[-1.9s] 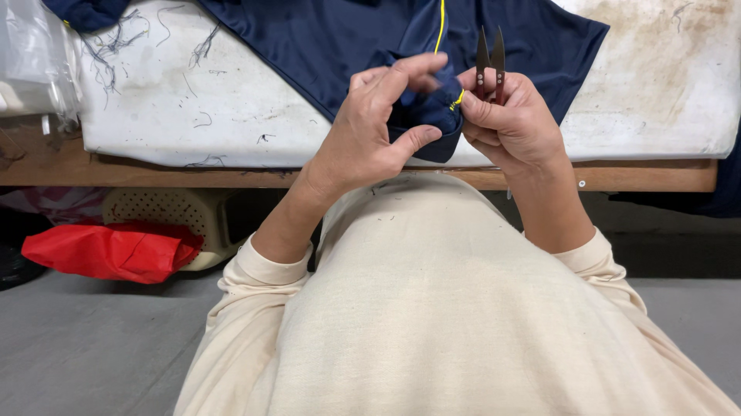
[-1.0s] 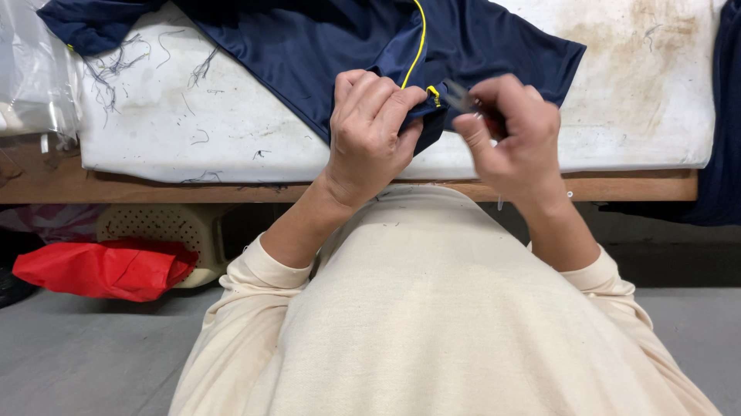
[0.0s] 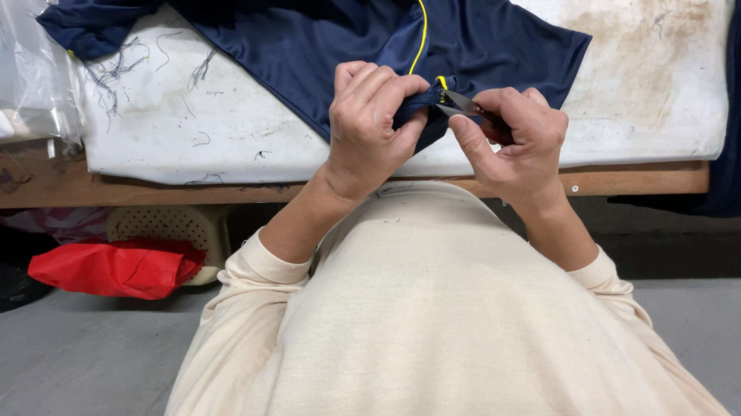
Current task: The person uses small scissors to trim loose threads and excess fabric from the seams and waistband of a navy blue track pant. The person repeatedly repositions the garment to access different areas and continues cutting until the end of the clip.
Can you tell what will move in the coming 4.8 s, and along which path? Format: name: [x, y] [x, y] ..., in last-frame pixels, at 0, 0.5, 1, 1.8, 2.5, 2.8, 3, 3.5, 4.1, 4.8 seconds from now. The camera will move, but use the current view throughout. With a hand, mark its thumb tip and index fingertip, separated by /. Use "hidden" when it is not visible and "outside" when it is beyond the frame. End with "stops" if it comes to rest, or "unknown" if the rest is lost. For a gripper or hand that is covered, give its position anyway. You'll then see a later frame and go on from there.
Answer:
small red-handled thread snips: [472, 112] [470, 111] [480, 107] [497, 108] [469, 118] [469, 119] [471, 120] [485, 114] [552, 69] [426, 65]
navy track pants with yellow piping: [388, 44] [386, 48] [391, 49] [390, 49] [392, 50] [389, 50] [388, 54] [391, 52] [355, 53] [355, 24]
left hand: [425, 99]/[423, 92] [433, 104]/[429, 97] [435, 104]/[433, 95] [431, 106]/[432, 97] [437, 107]/[440, 98] [437, 108]/[440, 99] [438, 111]/[439, 104] [435, 100]/[436, 94] [153, 32]/[159, 29] [327, 97]/[294, 111]
right hand: [452, 118]/[473, 116] [455, 116]/[471, 119] [467, 110]/[482, 116] [471, 106]/[490, 108] [447, 120]/[477, 128] [448, 117]/[476, 124] [445, 122]/[477, 124] [462, 123]/[487, 117] [542, 62]/[537, 70] [408, 67]/[408, 45]

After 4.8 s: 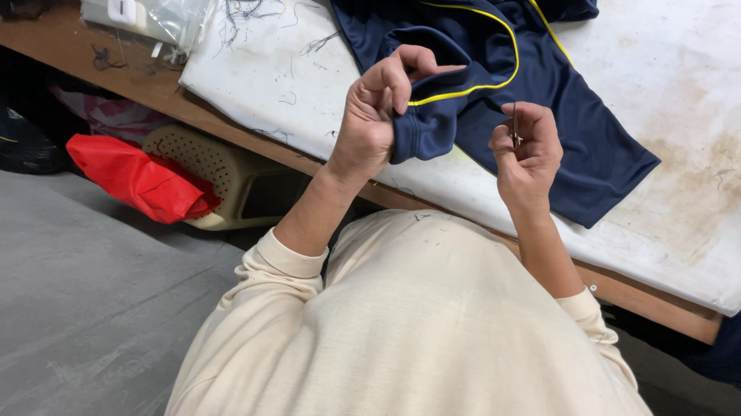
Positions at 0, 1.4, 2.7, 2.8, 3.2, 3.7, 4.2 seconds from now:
small red-handled thread snips: [515, 129] [500, 119] hidden hidden outside [653, 185] [656, 196]
navy track pants with yellow piping: [486, 69] [504, 60] [455, 67] [450, 74] [428, 104] [451, 106] [449, 114]
left hand: [427, 118]/[397, 116] [466, 124]/[474, 70] [462, 201]/[584, 133] [463, 197]/[548, 163] [457, 196]/[480, 187] [551, 188]/[549, 170] [527, 159]/[537, 168]
right hand: [498, 125]/[508, 107] [473, 115]/[498, 115] outside outside [694, 197]/[721, 167] [601, 179]/[597, 161] [588, 199]/[594, 177]

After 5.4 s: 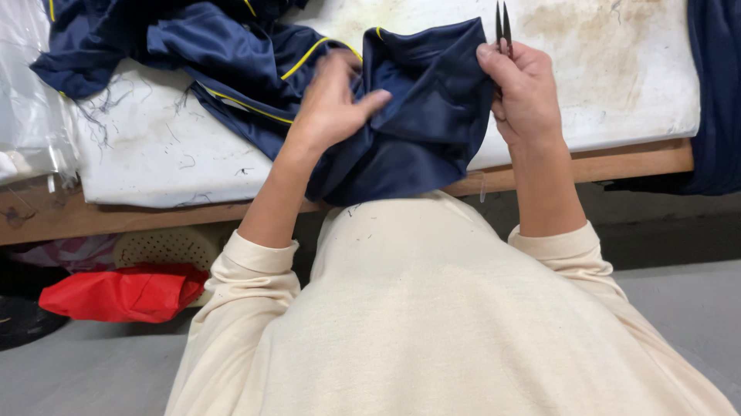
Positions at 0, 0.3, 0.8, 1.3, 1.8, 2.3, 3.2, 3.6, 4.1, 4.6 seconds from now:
small red-handled thread snips: [504, 40] [505, 34] [453, 95] [542, 9] [467, 102] [505, 81] [489, 125] [462, 116] [478, 31] [445, 111]
navy track pants with yellow piping: [295, 98] [309, 100] [299, 95] [292, 96] [314, 102] [322, 100] [313, 98] [306, 98] [297, 97] [299, 96]
left hand: [389, 91]/[360, 54] [428, 107]/[419, 47] [419, 98]/[427, 65] [414, 98]/[421, 63] [445, 143]/[457, 126] [418, 138]/[423, 128] [411, 123]/[414, 108] [414, 115]/[417, 89] [398, 109]/[401, 84] [409, 115]/[410, 88]
right hand: [480, 48]/[481, 65] [487, 52]/[485, 66] [443, 100]/[450, 83] [510, 19]/[512, 33] [446, 109]/[452, 107] [489, 86]/[475, 97] [459, 121]/[456, 121] [429, 125]/[446, 97] [476, 45]/[473, 51] [428, 111]/[455, 116]

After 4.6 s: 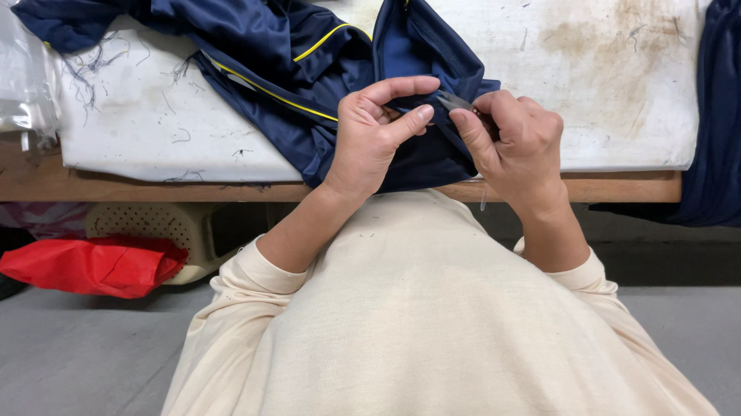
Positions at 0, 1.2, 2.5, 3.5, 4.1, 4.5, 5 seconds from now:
small red-handled thread snips: [468, 111] [469, 114] [466, 123] [459, 38] [511, 40] [499, 92] [477, 27]
left hand: [431, 111]/[435, 84] [430, 110]/[434, 83] [427, 116]/[425, 84] [434, 163]/[450, 120] [396, 63]/[425, 70] [410, 70]/[431, 76] [425, 92]/[411, 66]
right hand: [450, 109]/[476, 118] [452, 117]/[478, 119] [442, 128]/[468, 126] [438, 54]/[442, 47] [498, 56]/[492, 59] [455, 81]/[478, 62] [446, 63]/[448, 65]

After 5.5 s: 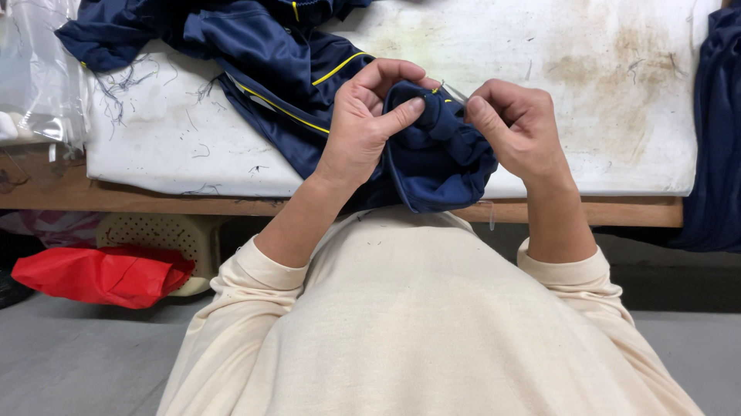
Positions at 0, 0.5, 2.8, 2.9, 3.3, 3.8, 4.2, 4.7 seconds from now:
small red-handled thread snips: [461, 98] [458, 105] outside outside [451, 128] [469, 108] [483, 92] [567, 106]
navy track pants with yellow piping: [318, 102] [321, 104] outside outside stops
navy track pants with yellow piping: hidden hidden outside outside [512, 154] [361, 40] [332, 120] [351, 88]
left hand: [424, 104]/[422, 74] [433, 114]/[442, 88] outside unknown
right hand: [471, 101]/[471, 120] [461, 108]/[467, 129] outside outside [449, 131]/[463, 109] [632, 76]/[636, 71] [503, 101]/[495, 64] [575, 99]/[599, 75]

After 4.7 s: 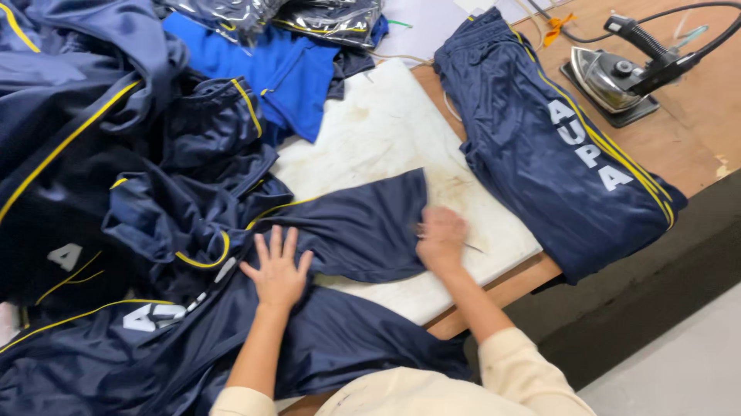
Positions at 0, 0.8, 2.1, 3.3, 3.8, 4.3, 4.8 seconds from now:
small red-handled thread snips: [421, 229] [373, 169] [405, 216] [350, 297] [314, 291] [312, 294] [305, 297]
navy track pants with yellow piping: [255, 306] [269, 248] [267, 273] [191, 385] [168, 385] stops
left hand: [317, 245]/[296, 214] [310, 224]/[285, 204] [375, 225]/[365, 210] [283, 308]/[279, 312] [268, 299]/[266, 288] [272, 292]/[261, 285] [274, 293]/[264, 286]
right hand: [424, 222]/[424, 202] [365, 164]/[368, 155] [383, 219]/[369, 222] [320, 289]/[315, 278] [274, 286]/[279, 286] [298, 293]/[316, 284] [295, 303]/[314, 292]

